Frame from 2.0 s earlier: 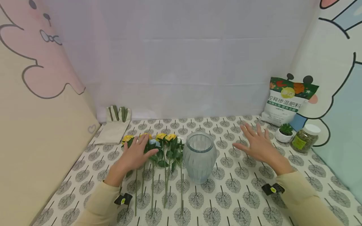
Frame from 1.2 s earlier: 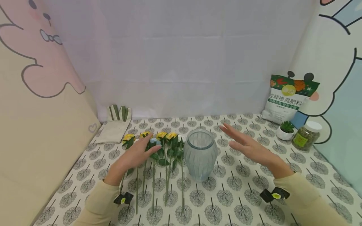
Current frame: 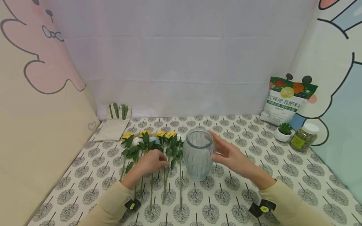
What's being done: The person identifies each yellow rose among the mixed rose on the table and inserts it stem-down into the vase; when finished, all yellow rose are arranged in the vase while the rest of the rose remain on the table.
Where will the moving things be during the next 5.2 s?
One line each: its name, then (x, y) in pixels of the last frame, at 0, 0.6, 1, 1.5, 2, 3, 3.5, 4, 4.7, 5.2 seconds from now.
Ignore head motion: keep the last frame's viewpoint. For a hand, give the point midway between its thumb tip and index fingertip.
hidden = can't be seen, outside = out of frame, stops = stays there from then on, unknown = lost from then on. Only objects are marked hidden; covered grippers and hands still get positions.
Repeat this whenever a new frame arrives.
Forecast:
yellow rose with leaves: (164, 153) (164, 154) (164, 154) (163, 154) (163, 153) (158, 132) (154, 131) (152, 133) (152, 131) (146, 127)
left hand: (168, 164) (168, 168) (167, 167) (166, 165) (165, 160) (159, 134) (155, 131) (149, 126) (151, 128) (145, 128)

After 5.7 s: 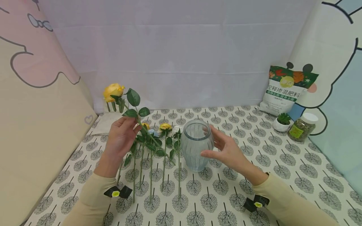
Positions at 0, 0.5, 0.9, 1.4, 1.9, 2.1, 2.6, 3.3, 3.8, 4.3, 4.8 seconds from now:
yellow rose with leaves: (139, 121) (134, 117) (130, 115) (126, 109) (137, 101) (138, 98) (149, 104) (161, 112) (167, 112) (172, 115) (182, 121)
left hand: (133, 119) (128, 114) (122, 113) (115, 103) (125, 93) (127, 91) (139, 97) (146, 101) (152, 102) (160, 105) (172, 112)

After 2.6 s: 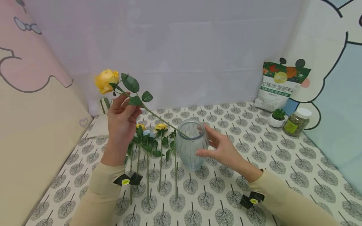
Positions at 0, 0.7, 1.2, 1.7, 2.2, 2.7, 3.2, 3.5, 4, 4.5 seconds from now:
yellow rose with leaves: (141, 105) (154, 112) (160, 112) (166, 115) (176, 121) (181, 125) (184, 129) stops
left hand: (131, 98) (138, 101) (144, 103) (153, 105) (166, 112) (172, 117) (178, 120) (177, 121) (166, 116) (162, 123)

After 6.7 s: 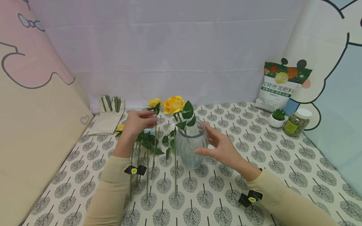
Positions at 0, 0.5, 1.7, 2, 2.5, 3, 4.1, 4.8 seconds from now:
yellow rose with bare stem: (156, 133) (154, 124) (135, 102) (134, 101) (141, 103) (155, 106) (173, 114) (181, 121)
left hand: (155, 116) (148, 104) (117, 92) (116, 92) (125, 94) (140, 98) (163, 107) (175, 113)

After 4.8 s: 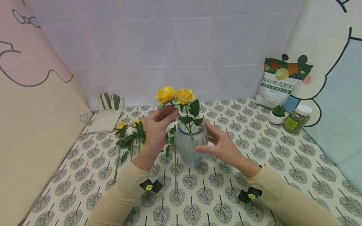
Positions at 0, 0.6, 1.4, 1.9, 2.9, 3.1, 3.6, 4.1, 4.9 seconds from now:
yellow rose with leaves: (139, 144) (139, 144) (139, 144) (139, 144) (139, 144) (139, 144) (140, 144) (139, 141) (136, 127)
left hand: (175, 111) (180, 114) (173, 112) (137, 104) (134, 131) (135, 131) (137, 132) (136, 127) (135, 112)

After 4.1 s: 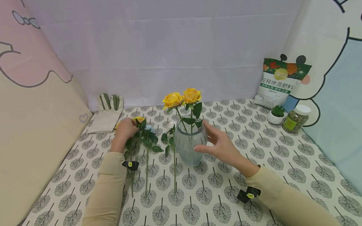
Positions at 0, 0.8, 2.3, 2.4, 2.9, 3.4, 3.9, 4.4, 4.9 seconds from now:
yellow rose with leaves: (138, 141) (135, 128) (131, 116) (130, 114) (130, 111) (129, 107) (123, 102) (123, 98) (137, 101)
left hand: (136, 127) (134, 112) (122, 98) (120, 97) (117, 94) (115, 94) (101, 89) (98, 90) (114, 93)

